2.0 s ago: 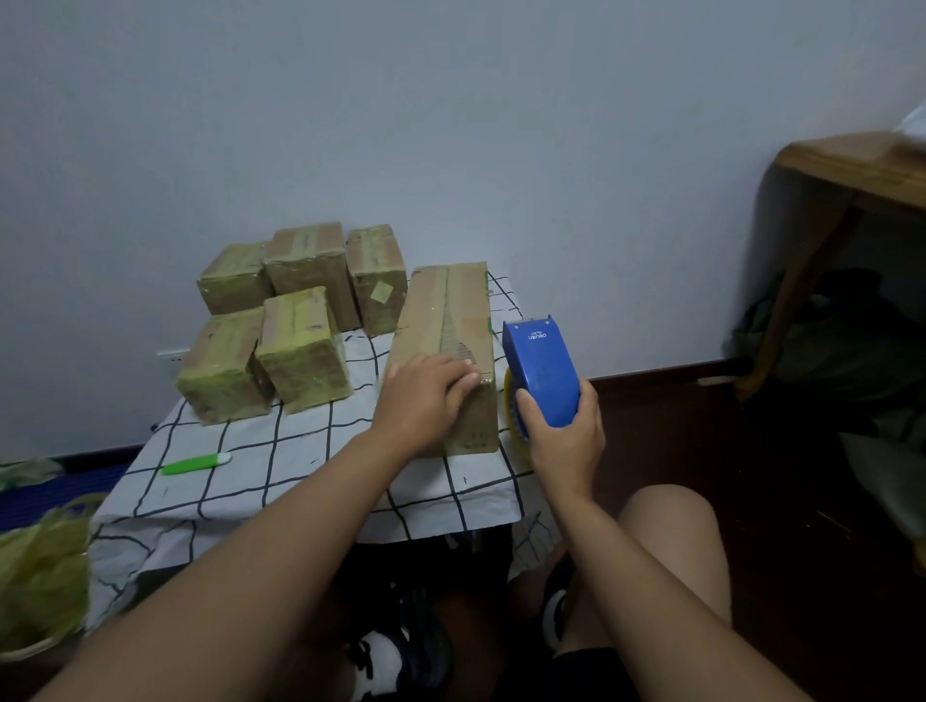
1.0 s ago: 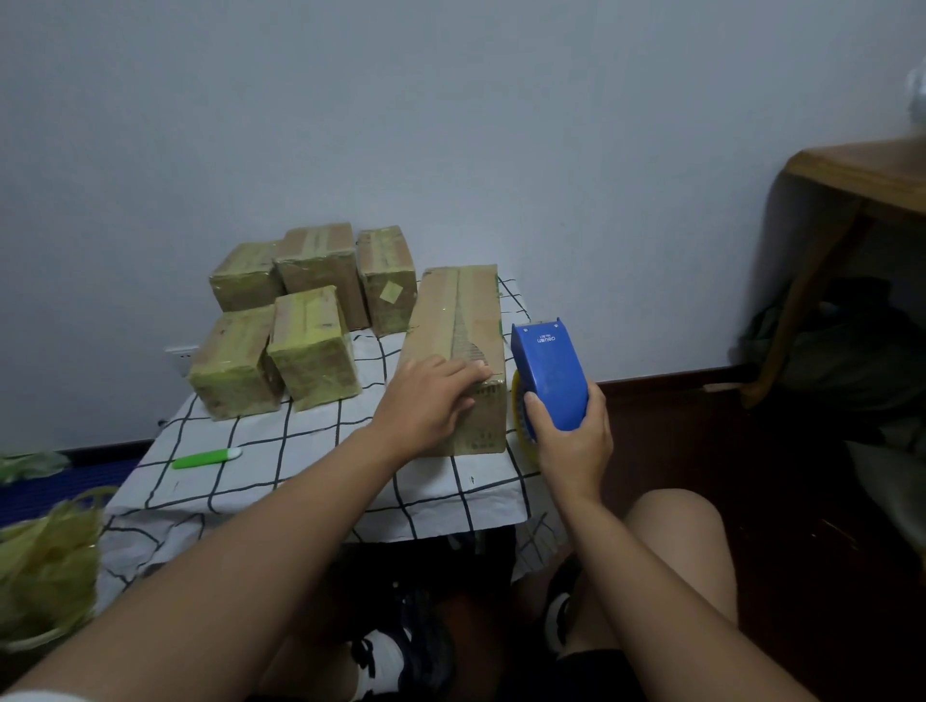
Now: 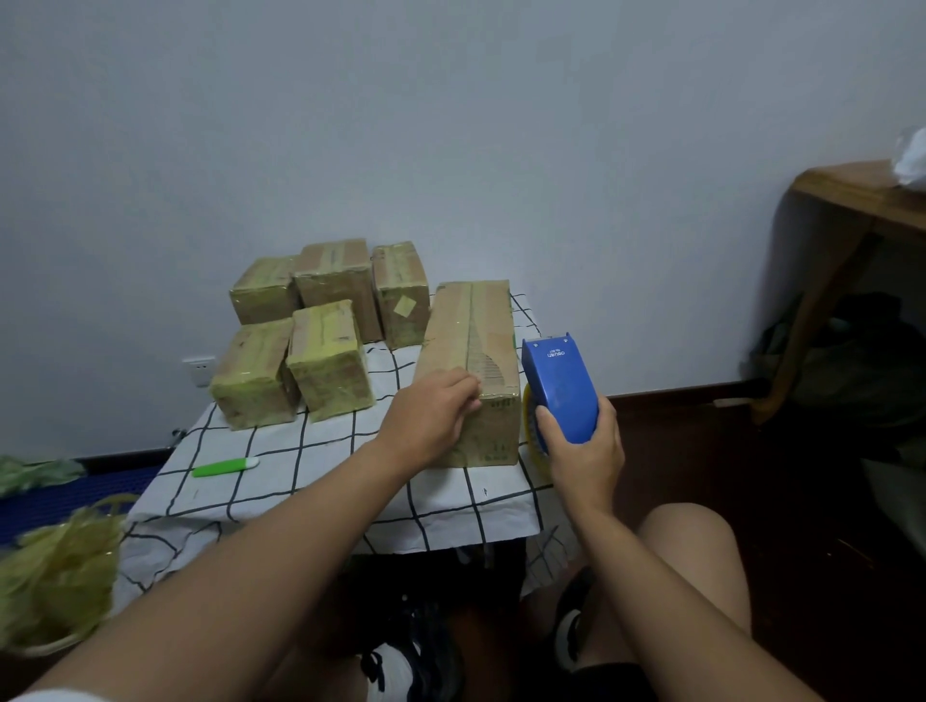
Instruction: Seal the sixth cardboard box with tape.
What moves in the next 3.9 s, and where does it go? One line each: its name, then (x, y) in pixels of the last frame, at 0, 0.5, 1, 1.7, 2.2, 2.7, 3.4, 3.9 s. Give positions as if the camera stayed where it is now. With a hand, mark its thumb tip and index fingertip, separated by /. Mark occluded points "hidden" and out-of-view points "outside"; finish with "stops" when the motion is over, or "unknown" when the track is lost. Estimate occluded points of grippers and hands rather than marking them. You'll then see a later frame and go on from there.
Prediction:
blue tape dispenser with yellowish tape roll: (558, 392) (558, 392) (564, 395) (583, 322) (498, 303) stops
left hand: (474, 401)/(473, 396) (470, 417)/(469, 402) (458, 399)/(459, 390) (459, 407)/(459, 388) (438, 394)/(442, 384) (442, 397)/(440, 391) (440, 403)/(433, 377) (435, 397)/(431, 385)
right hand: (542, 409)/(585, 391) (540, 409)/(583, 392) (546, 408)/(592, 392) (576, 322)/(608, 316) (490, 302)/(522, 292) (497, 304)/(526, 291) stops

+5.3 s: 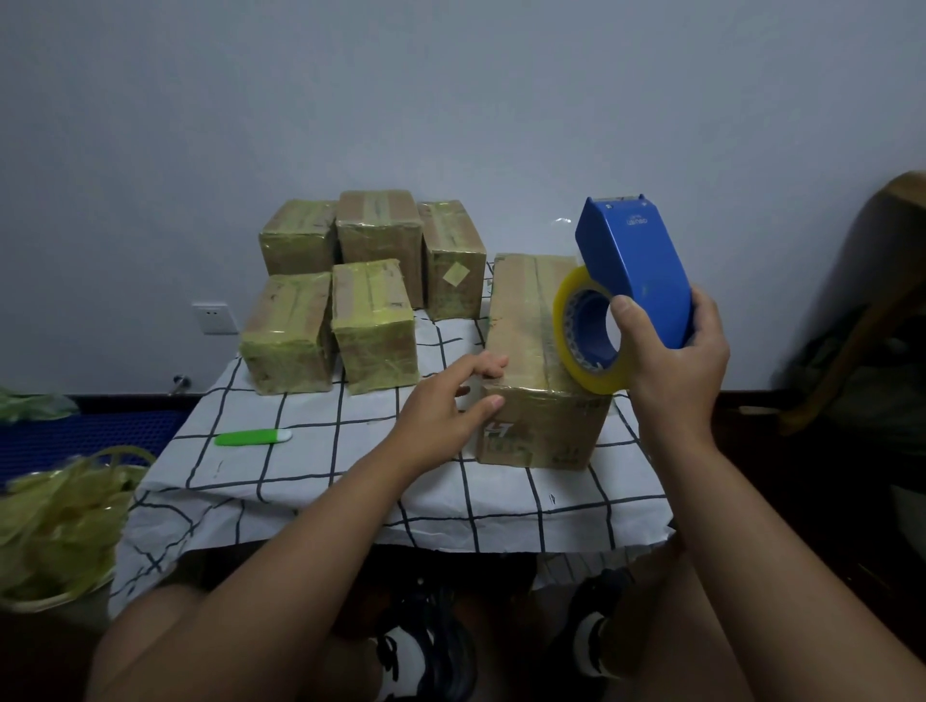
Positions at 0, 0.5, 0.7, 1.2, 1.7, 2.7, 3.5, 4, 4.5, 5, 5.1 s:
long brown cardboard box: (538, 366) (542, 369) (543, 369) (542, 368) (542, 366) (544, 367) (552, 361) (560, 354) (565, 353) (565, 328) (565, 308)
blue tape dispenser with yellowish tape roll: (624, 291) (629, 292) (630, 294) (629, 294) (627, 294) (626, 293) (654, 287) (706, 307) (732, 324) (745, 318) (738, 308)
left hand: (499, 396)/(501, 377) (519, 443)/(483, 390) (518, 433)/(483, 385) (505, 412)/(478, 379) (502, 395)/(470, 355) (489, 387)/(488, 392) (550, 394)/(532, 388) (573, 385)/(554, 391) (585, 417)/(587, 363) (574, 376)/(582, 308) (572, 354)/(581, 289)
right hand: (624, 298)/(659, 279) (627, 297)/(667, 278) (628, 299)/(670, 280) (629, 300)/(667, 280) (623, 301)/(660, 282) (620, 301)/(661, 282) (646, 292)/(680, 280) (699, 311)/(741, 298) (722, 326)/(771, 316) (739, 326)/(785, 314) (734, 314)/(776, 299)

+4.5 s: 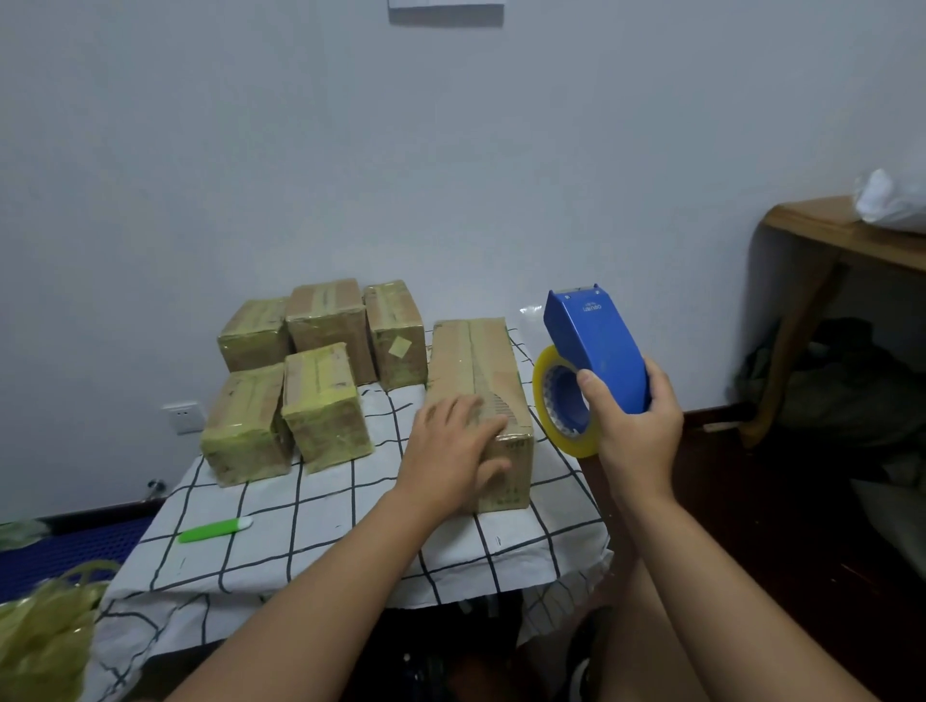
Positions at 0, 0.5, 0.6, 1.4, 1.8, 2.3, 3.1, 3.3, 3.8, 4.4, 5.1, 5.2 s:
long brown cardboard box: (479, 408) (478, 387) (478, 370) (464, 324) (459, 312) (457, 323) stops
blue tape dispenser with yellowish tape roll: (590, 368) (603, 361) (601, 352) (554, 320) (545, 328) (509, 392) (505, 426) (497, 422) (495, 420) (489, 419) (483, 426) (480, 427)
left hand: (507, 462)/(503, 414) (494, 427)/(491, 367) (493, 407)/(491, 350) (478, 353)/(478, 314) (474, 289)/(479, 313) (452, 360)/(454, 364) (393, 332)/(387, 352) (381, 320)/(371, 337) (436, 285)/(431, 303) (481, 435)/(478, 375) (465, 485)/(462, 422) (460, 484)/(444, 420)
right hand: (583, 370)/(617, 357) (600, 367)/(631, 354) (598, 358)/(628, 341) (553, 326)/(576, 310) (546, 331)/(569, 317) (511, 406)/(529, 367) (506, 440)/(521, 398) (492, 436)/(513, 396) (479, 420)/(508, 411) (491, 419)/(505, 398) (484, 420)/(499, 401) (482, 419)/(496, 401)

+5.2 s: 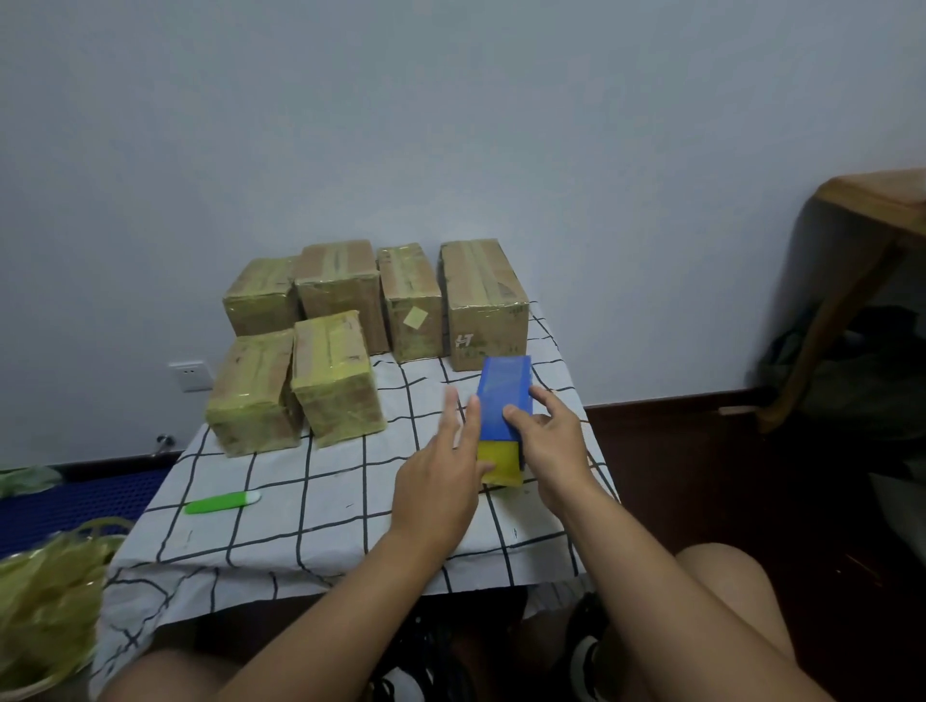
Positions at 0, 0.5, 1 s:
blue tape dispenser with yellowish tape roll: (503, 412) (508, 411) (502, 383)
left hand: (480, 472)/(466, 404) (492, 463)/(496, 420) (480, 437)/(440, 374)
right hand: (507, 405)/(521, 385) (520, 409)/(525, 383) (505, 379)/(519, 350)

